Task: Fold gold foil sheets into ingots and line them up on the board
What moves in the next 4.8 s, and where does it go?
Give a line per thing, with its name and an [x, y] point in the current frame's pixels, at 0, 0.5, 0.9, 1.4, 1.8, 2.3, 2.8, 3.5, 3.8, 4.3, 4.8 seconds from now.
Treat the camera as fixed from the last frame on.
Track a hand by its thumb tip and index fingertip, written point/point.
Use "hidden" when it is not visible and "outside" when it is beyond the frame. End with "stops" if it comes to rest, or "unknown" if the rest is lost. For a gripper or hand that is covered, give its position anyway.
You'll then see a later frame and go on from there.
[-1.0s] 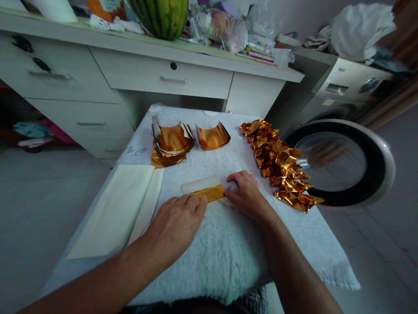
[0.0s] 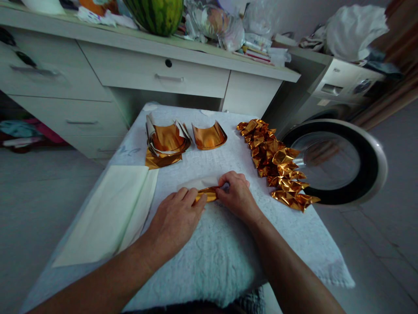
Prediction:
gold foil sheet with white backing: [204, 190] [204, 189] [204, 189] [204, 189] [205, 186] [201, 182] [201, 182] [202, 181] [203, 181] [208, 180] [207, 181]
left hand: [198, 208]/[203, 201] [196, 204]/[201, 202] [199, 205]/[202, 202] [197, 206]/[201, 203] [199, 201]/[201, 186] [194, 183]/[192, 189] [191, 183]/[190, 192] [190, 182]/[189, 183] [187, 184]/[182, 164] [183, 185]/[184, 165] [210, 211]/[215, 194]
right hand: [220, 190]/[219, 188] [218, 190]/[220, 180] [216, 193]/[217, 180] [217, 192]/[214, 183] [219, 186]/[223, 185] [222, 182]/[226, 181] [221, 183]/[223, 189] [220, 182]/[224, 188] [218, 186]/[223, 188] [219, 186]/[224, 180] [222, 189]/[224, 171]

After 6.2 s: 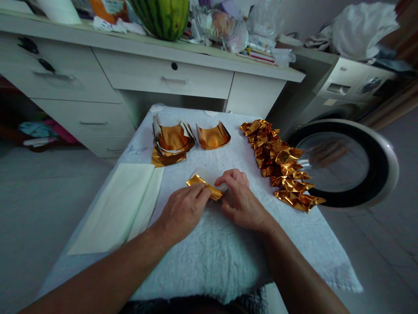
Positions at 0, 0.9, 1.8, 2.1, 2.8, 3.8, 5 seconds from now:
left hand: [201, 196]/[208, 197] [206, 200]/[206, 203] [205, 195]/[204, 198] [207, 195]/[204, 198] [204, 195]/[204, 195] [202, 196]/[204, 196] [196, 184]/[191, 161]
right hand: [228, 203]/[215, 187] [217, 198]/[217, 200] [218, 196]/[220, 199] [218, 196]/[220, 200] [215, 195]/[218, 195] [225, 198]/[218, 179] [217, 199]/[219, 188]

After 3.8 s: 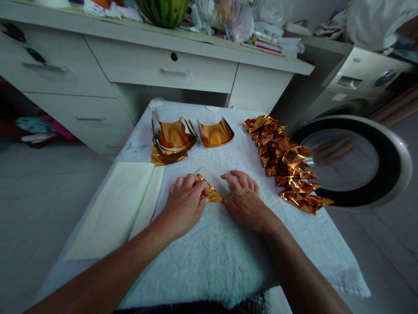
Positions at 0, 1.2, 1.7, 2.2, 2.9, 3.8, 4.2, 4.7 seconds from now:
gold foil sheet with white backing: [212, 187] [206, 187] [208, 183] [207, 180] [217, 187] [214, 199] [212, 201] [212, 201]
left hand: [204, 196]/[206, 196] [198, 184]/[193, 160] [197, 181]/[190, 163] [195, 180]/[186, 168] [195, 201]/[207, 172] [207, 217]/[217, 216] [193, 201]/[208, 195] [188, 209]/[218, 195]
right hand: [228, 198]/[221, 178] [220, 199]/[222, 188] [230, 183]/[233, 167] [231, 181]/[222, 180] [227, 182]/[229, 178] [221, 192]/[221, 178] [220, 192]/[219, 192] [221, 192]/[217, 193]

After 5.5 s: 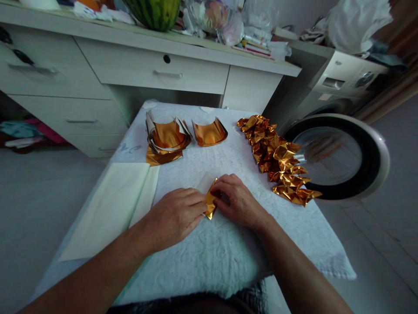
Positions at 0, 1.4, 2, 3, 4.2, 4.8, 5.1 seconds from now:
left hand: [203, 215]/[208, 215] [206, 216]/[208, 213] [205, 211]/[205, 214] [200, 211]/[199, 215] [197, 208]/[196, 215] [195, 208]/[202, 205] [194, 205]/[204, 207]
right hand: [218, 199]/[211, 197] [214, 211]/[211, 210] [214, 206]/[215, 202] [212, 204]/[214, 208] stops

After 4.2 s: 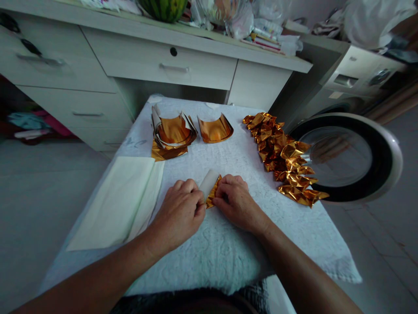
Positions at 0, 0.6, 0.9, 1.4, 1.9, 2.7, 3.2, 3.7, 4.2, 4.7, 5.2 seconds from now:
gold foil sheet with white backing: [210, 190] [209, 191] [210, 191] [210, 191] [210, 191] [210, 191] [212, 189] [211, 189] [210, 189] [210, 178] [209, 178]
left hand: [201, 204]/[200, 211] [199, 205]/[206, 201] [198, 201]/[208, 204] [203, 203]/[208, 204] [203, 205]/[211, 201] [202, 205]/[212, 199] [209, 206]/[212, 200] [206, 202]/[209, 189] [208, 202]/[207, 181] [203, 185]/[192, 158] [195, 173]/[192, 174]
right hand: [217, 198]/[220, 204] [216, 198]/[219, 202] [216, 198]/[219, 202] [215, 197]/[220, 203] [215, 198]/[217, 200] [226, 199]/[216, 189] [232, 184]/[228, 183] [221, 181]/[220, 177] [222, 185]/[216, 173] [225, 179]/[229, 175] [218, 193]/[218, 188]

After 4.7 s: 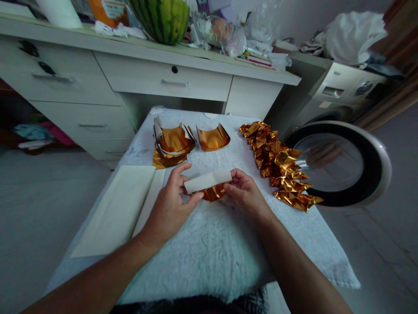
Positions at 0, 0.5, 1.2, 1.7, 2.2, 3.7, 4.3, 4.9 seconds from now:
gold foil sheet with white backing: [208, 185] [207, 184] [206, 183] [207, 182] [204, 185] [200, 192] stops
left hand: [201, 192]/[191, 166] [194, 180]/[191, 182] [193, 179]/[183, 171] [206, 194]/[204, 174] [199, 189]/[202, 172] [194, 197]/[206, 189] [194, 199]/[206, 190] [195, 201]/[207, 190]
right hand: [222, 186]/[226, 181] [215, 199]/[216, 194] [211, 200]/[211, 198] [211, 197]/[212, 190] [226, 203]/[217, 183] [206, 206]/[203, 209] [203, 202]/[204, 205] [200, 202]/[202, 204]

